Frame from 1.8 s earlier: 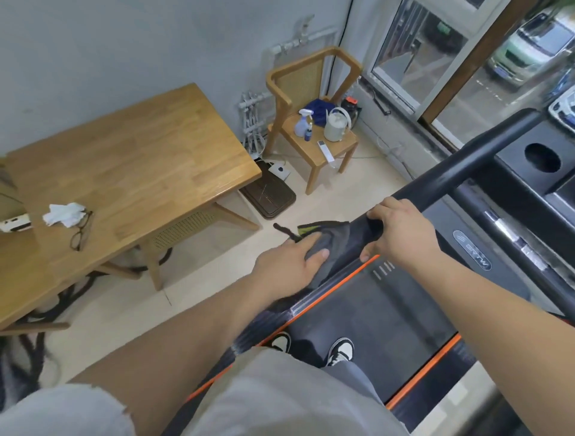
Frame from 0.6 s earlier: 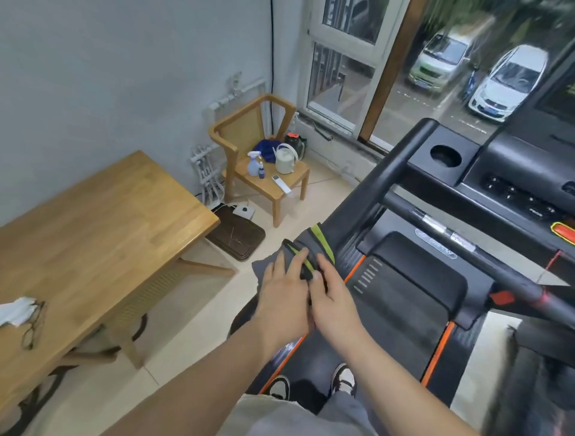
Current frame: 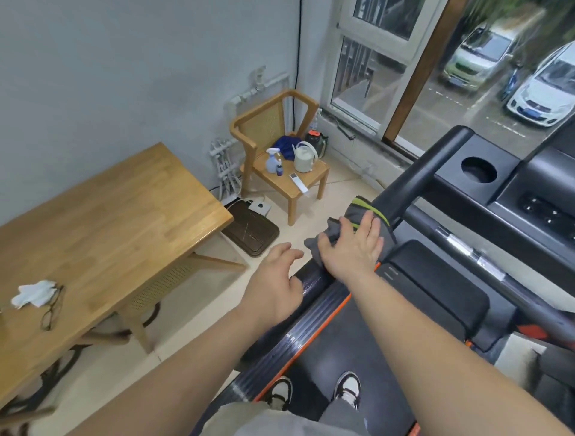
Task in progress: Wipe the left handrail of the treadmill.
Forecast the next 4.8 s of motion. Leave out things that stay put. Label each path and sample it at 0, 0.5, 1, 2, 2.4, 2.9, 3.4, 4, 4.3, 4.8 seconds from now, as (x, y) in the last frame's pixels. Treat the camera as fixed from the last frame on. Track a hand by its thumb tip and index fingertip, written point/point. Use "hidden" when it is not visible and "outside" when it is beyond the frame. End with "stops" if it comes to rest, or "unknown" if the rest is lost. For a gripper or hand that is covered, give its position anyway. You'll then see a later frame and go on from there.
gray cleaning cloth with green trim: (358, 229) (338, 256) (370, 220) (305, 293) (244, 354) (263, 322) (252, 336) (249, 336) (244, 342) (253, 365)
left hand: (291, 278)/(302, 255) (300, 262)/(309, 240) (302, 258)/(305, 241) (230, 303)/(240, 293) (212, 320)/(220, 306) (281, 353)/(262, 308) (235, 334)/(237, 325) (228, 298)/(248, 319) (248, 333)/(227, 320) (226, 340)/(228, 334)
right hand: (323, 232)/(343, 217) (300, 289)/(330, 261) (372, 203)/(398, 219) (301, 261)/(327, 275) (238, 326)/(254, 336) (276, 290)/(280, 319) (261, 325)/(253, 296) (261, 308)/(252, 301) (265, 311)/(256, 307) (278, 316)/(271, 310)

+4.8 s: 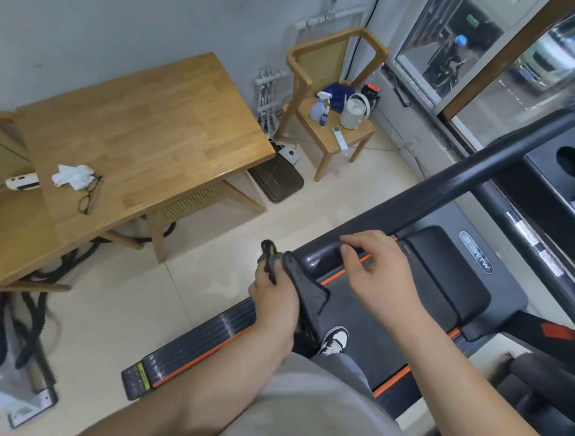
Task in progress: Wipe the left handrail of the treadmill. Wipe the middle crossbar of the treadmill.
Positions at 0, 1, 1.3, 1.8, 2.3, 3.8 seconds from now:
gray cleaning cloth with green trim: (299, 289) (414, 202) (492, 242) outside (501, 209) (521, 225)
left hand: (280, 260)/(277, 257) (432, 212)/(430, 191) (502, 213)/(496, 198) outside (564, 243)/(527, 233) (538, 213)/(513, 210)
right hand: (347, 249)/(339, 242) (475, 265)/(466, 270) (545, 257)/(538, 259) (554, 273)/(565, 262) (553, 276)/(564, 272) (552, 276)/(566, 271)

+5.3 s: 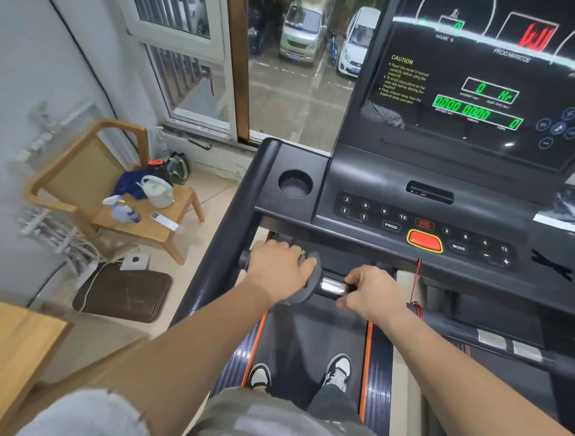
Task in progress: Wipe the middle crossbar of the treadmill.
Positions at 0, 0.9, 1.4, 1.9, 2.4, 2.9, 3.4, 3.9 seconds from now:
gray cleaning cloth with green trim: (304, 274) (296, 275) (283, 291) (302, 269) (371, 292) (385, 289) (394, 296) (352, 294)
left hand: (310, 258)/(293, 258) (300, 300)/(287, 290) (254, 278)/(272, 280) (279, 238)/(288, 246) (378, 315)/(368, 287) (392, 327)/(382, 307) (402, 296)/(387, 290) (400, 293)/(385, 294)
right hand: (336, 304)/(348, 292) (338, 300)/(346, 284) (340, 303)/(350, 295) (336, 306)/(346, 281) (416, 333)/(429, 311) (424, 329)/(436, 317) (426, 328)/(433, 316) (428, 327)/(431, 313)

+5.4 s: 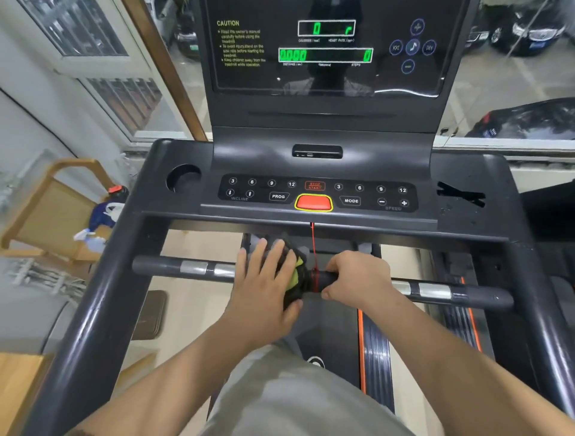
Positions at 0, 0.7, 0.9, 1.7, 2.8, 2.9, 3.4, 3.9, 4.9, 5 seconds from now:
gray cleaning cloth with green trim: (289, 274) (294, 277) (297, 277) (297, 268) (298, 266) (298, 266) (255, 332) (239, 261) (278, 283) (282, 277)
left hand: (299, 300)/(290, 256) (289, 299)/(287, 266) (292, 298)/(292, 263) (300, 248)/(289, 261) (295, 275)/(284, 258) (296, 259)/(284, 260) (246, 329)/(249, 316) (234, 270)/(230, 267) (260, 273)/(270, 274) (262, 265)/(272, 269)
right hand: (325, 288)/(332, 275) (319, 294)/(333, 281) (320, 293)/(334, 280) (319, 293)/(329, 278) (322, 291)/(328, 277) (322, 292)/(328, 277) (318, 293)/(326, 274) (321, 299)/(328, 278) (319, 289)/(323, 267) (321, 292)/(326, 262)

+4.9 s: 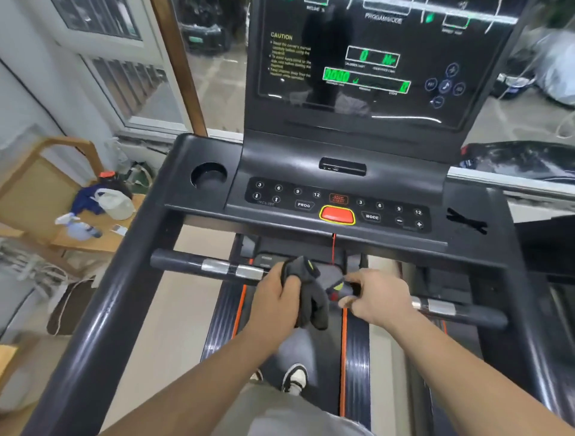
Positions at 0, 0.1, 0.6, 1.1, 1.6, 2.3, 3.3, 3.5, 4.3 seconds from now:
gray cleaning cloth with green trim: (308, 289) (312, 284) (390, 295) (382, 291) (389, 288) (392, 288) (410, 293) (426, 297) (423, 313)
left hand: (292, 278)/(300, 279) (294, 271)/(301, 275) (386, 302)/(382, 284) (392, 272)/(368, 277) (390, 272)/(370, 273) (395, 271)/(376, 278) (408, 289)/(391, 280) (423, 287)/(407, 283) (402, 337)/(416, 323)
right hand: (340, 298)/(342, 277) (342, 300)/(345, 273) (413, 315)/(418, 301) (414, 308)/(421, 301) (415, 307)/(420, 300) (412, 306)/(415, 296) (439, 316)/(442, 301) (443, 315)/(446, 305) (450, 315)/(449, 308)

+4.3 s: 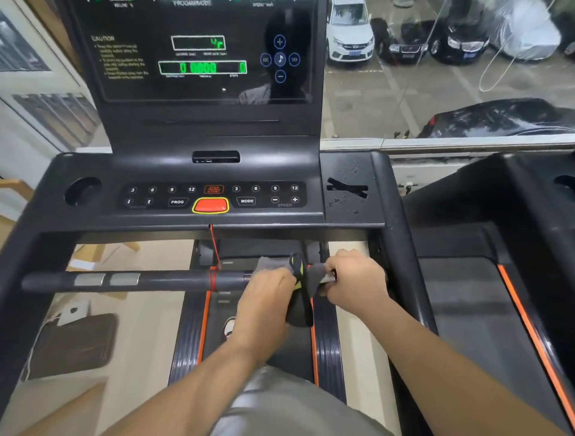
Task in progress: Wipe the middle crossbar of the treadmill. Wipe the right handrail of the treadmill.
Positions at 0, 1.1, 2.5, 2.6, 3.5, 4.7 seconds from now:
gray cleaning cloth with green trim: (296, 286) (247, 303) (331, 276) (339, 273) (369, 278) (374, 278)
left hand: (278, 313)/(288, 297) (243, 302)/(253, 290) (328, 315)/(321, 279) (333, 309)/(325, 274) (374, 264)/(364, 260) (378, 259)/(365, 261)
right hand: (327, 282)/(329, 276) (301, 282)/(304, 262) (360, 285)/(360, 278) (361, 285)/(360, 278) (393, 280)/(410, 269) (395, 275)/(413, 270)

